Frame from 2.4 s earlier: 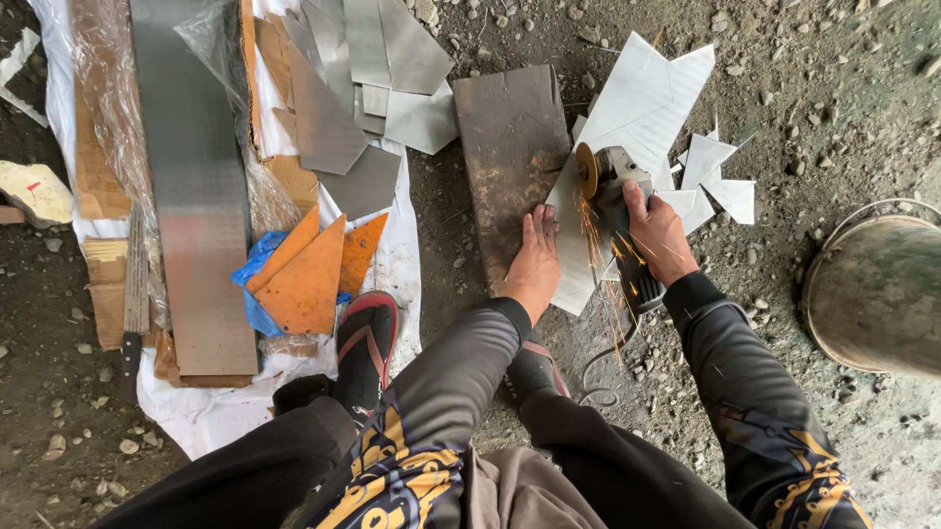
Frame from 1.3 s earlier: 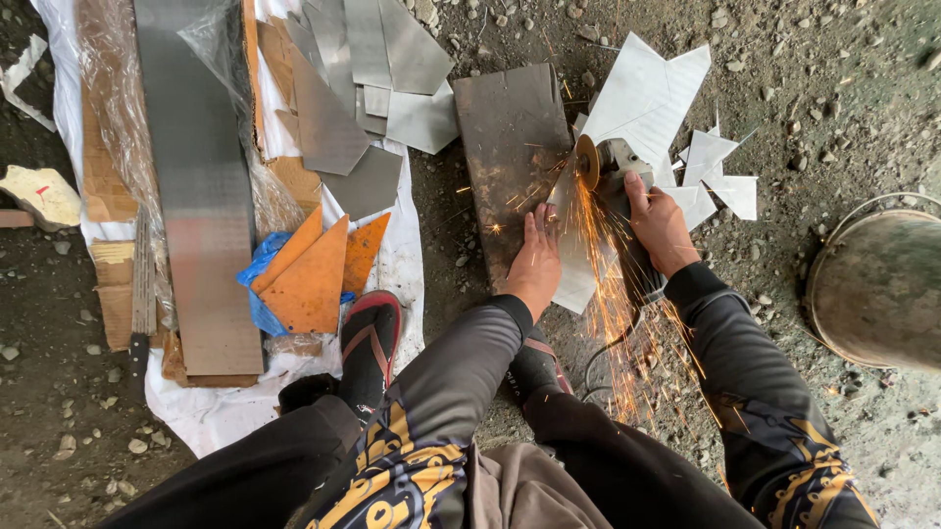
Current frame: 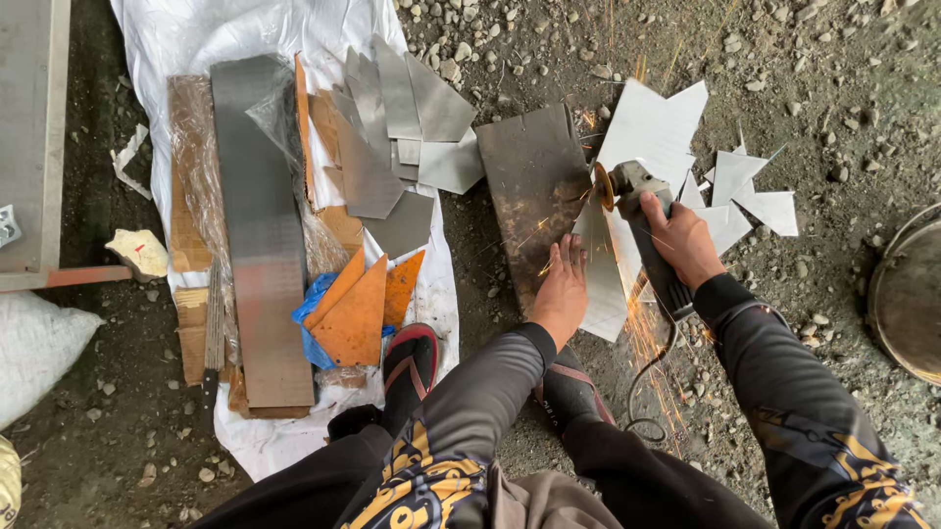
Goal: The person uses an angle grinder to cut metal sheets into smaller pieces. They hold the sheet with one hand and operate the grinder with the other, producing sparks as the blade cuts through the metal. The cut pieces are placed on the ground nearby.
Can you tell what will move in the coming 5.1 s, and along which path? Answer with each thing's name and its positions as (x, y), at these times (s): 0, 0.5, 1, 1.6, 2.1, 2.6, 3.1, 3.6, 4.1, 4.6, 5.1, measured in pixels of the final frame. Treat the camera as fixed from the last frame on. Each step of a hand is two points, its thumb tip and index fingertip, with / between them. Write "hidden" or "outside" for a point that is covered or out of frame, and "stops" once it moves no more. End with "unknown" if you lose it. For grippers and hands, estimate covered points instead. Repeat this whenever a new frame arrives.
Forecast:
angle grinder: (647, 229) (709, 308) (737, 374) (725, 362) (677, 336) (673, 336) (673, 331) (670, 337) (708, 352) (678, 340) (668, 327)
pointed grey sheet metal piece: (600, 276) (619, 280) (622, 295) (558, 283) (545, 288) (544, 289) (545, 290) (547, 290) (585, 241) (569, 248) (570, 247)
left hand: (572, 288)/(582, 249) (603, 303)/(615, 266) (614, 275)/(612, 254) (574, 249)/(571, 252) (562, 257)/(552, 266) (562, 259)/(552, 268) (562, 261)/(552, 267) (564, 262)/(555, 267) (553, 245)/(548, 236) (539, 263)/(535, 258) (539, 259)/(536, 254)
right hand: (644, 194)/(663, 224) (744, 275)/(707, 296) (780, 349)/(737, 366) (761, 340)/(729, 350) (694, 314)/(684, 334) (690, 309)/(681, 332) (688, 309)/(680, 330) (682, 314)/(680, 339) (736, 329)/(715, 350) (696, 320)/(687, 335) (683, 301)/(680, 319)

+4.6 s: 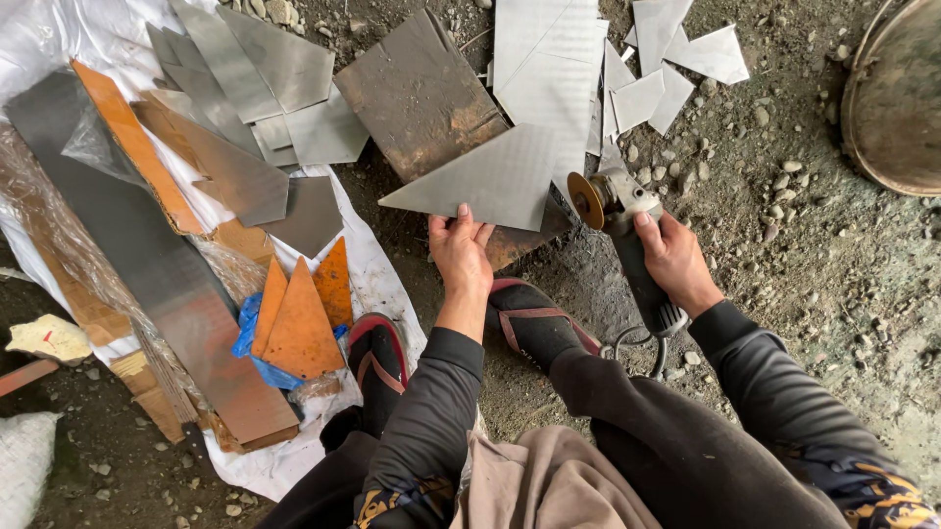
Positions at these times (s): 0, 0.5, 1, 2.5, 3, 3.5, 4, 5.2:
angle grinder: (631, 242) (617, 231) (619, 230) (618, 218) (612, 213) (613, 208) (611, 208) (608, 200)
right hand: (642, 218)/(642, 232) (623, 202)/(631, 216) (623, 199)/(630, 212) (620, 192)/(635, 216) (614, 184)/(624, 200) (616, 180)/(633, 209) (617, 185)/(629, 207) (611, 169)/(629, 197)

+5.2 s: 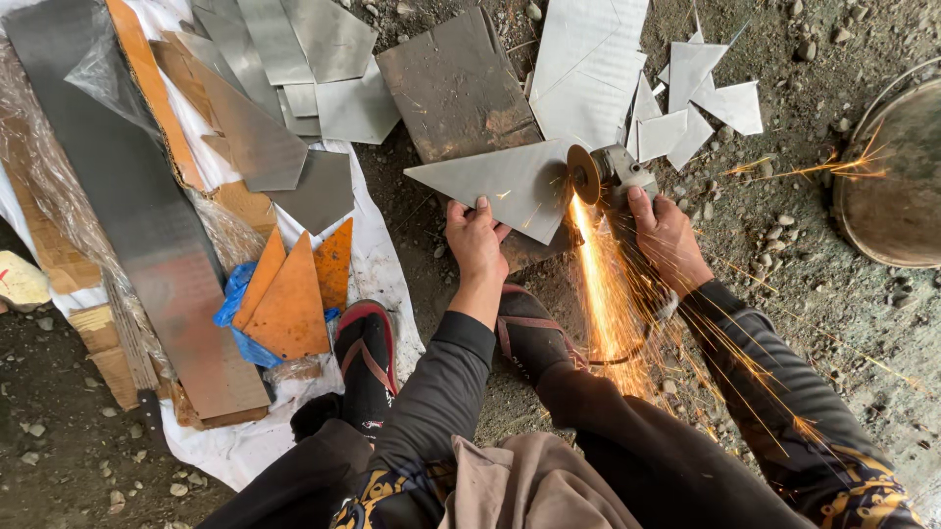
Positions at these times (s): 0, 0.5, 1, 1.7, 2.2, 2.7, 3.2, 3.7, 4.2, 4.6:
angle grinder: (625, 217) (625, 215) (625, 214) (622, 212) (644, 234) (624, 220) (622, 212) (620, 205) (626, 203) (619, 197)
left hand: (483, 199)/(480, 195) (485, 198)/(482, 191) (485, 199)/(482, 192) (483, 199)/(482, 197) (499, 219)/(484, 213) (526, 228)/(516, 178) (519, 225)/(511, 180) (519, 220)/(509, 203) stops
right hand: (636, 188)/(643, 218) (636, 186)/(641, 212) (634, 184)/(644, 219) (633, 180)/(634, 213) (658, 200)/(650, 225) (631, 196)/(635, 212) (627, 186)/(632, 209) (623, 179)/(619, 186) (628, 177)/(647, 207) (626, 169)/(630, 187)

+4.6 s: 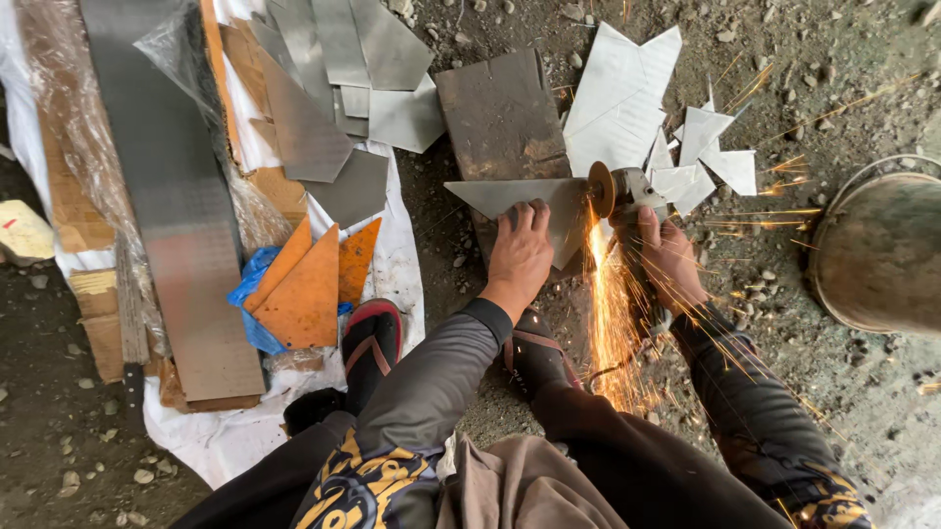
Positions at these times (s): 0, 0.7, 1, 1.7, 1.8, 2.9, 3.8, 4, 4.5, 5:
angle grinder: (634, 235) (628, 236) (630, 235) (653, 268) (660, 281) (662, 338) (664, 337) (663, 329) (660, 314) (658, 305)
pointed grey sheet metal piece: (531, 209) (528, 208) (529, 210) (539, 212) (536, 217) (561, 242) (558, 225) stops
left hand: (538, 244)/(531, 219) (539, 244)/(530, 219) (536, 243)/(528, 220) (503, 210)/(476, 162) (495, 221)/(472, 184) (579, 304)/(580, 253) (560, 269)/(575, 227) (564, 265)/(574, 223) stops
right hand: (646, 210)/(642, 228) (641, 212)/(646, 247) (643, 209)/(639, 234) (676, 246)/(650, 265) (686, 253)/(658, 266) (680, 317)/(670, 317) (684, 320)/(669, 328) (682, 314)/(670, 316) (680, 299)/(670, 299) (675, 292)/(665, 289)

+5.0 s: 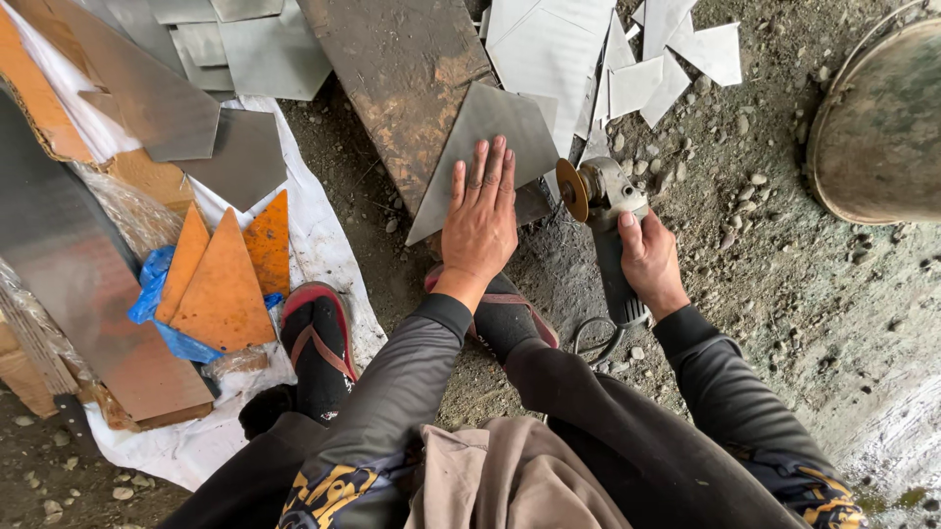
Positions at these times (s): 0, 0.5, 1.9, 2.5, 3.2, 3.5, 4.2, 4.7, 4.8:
angle grinder: (612, 232) (610, 227) (610, 209) (611, 209) (609, 200) (607, 195) stops
right hand: (627, 216)/(620, 212) (623, 208)/(620, 211) (625, 194)/(630, 217) (624, 193)/(625, 215) (623, 184)/(621, 202) (622, 181)/(618, 193) (619, 177)/(612, 185) stops

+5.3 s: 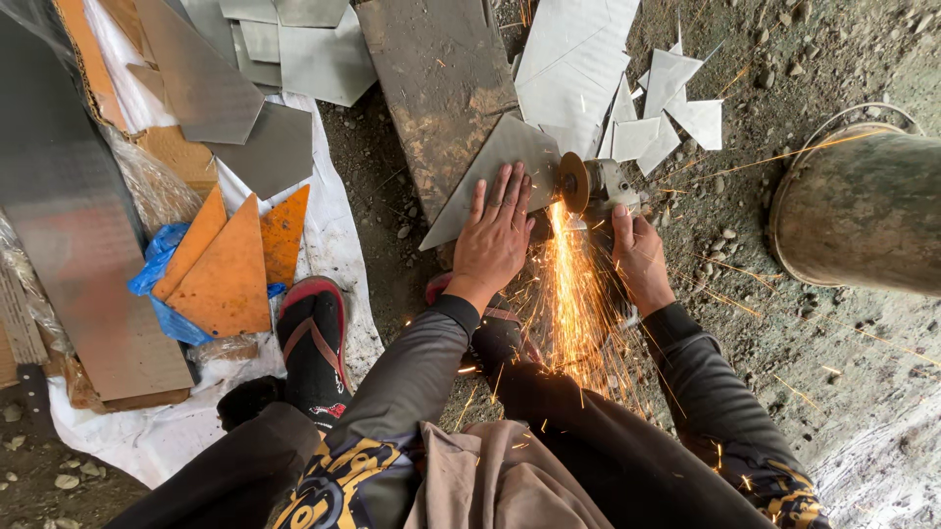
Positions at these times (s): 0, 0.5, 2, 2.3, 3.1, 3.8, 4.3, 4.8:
angle grinder: (606, 222) (606, 219) (605, 205) (605, 206) (603, 207) (599, 211) (599, 209) (626, 248)
pointed grey sheet metal piece: (497, 172) (496, 174) (495, 171) (497, 172) (496, 171) (495, 172) (495, 170) (514, 160)
left hand: (534, 221)/(526, 176) (534, 222)/(525, 179) (534, 221)/(526, 176) (535, 221)/(528, 176) (533, 221)/(529, 176) (533, 221)/(528, 175) (536, 222)/(529, 175) (441, 253)/(444, 257)
right hand: (619, 208)/(610, 227) (619, 203)/(611, 217) (620, 189)/(615, 211) (621, 189)/(617, 219) (619, 189)/(618, 221) (610, 191)/(616, 226) (611, 189)/(609, 223) (663, 222)/(627, 235)

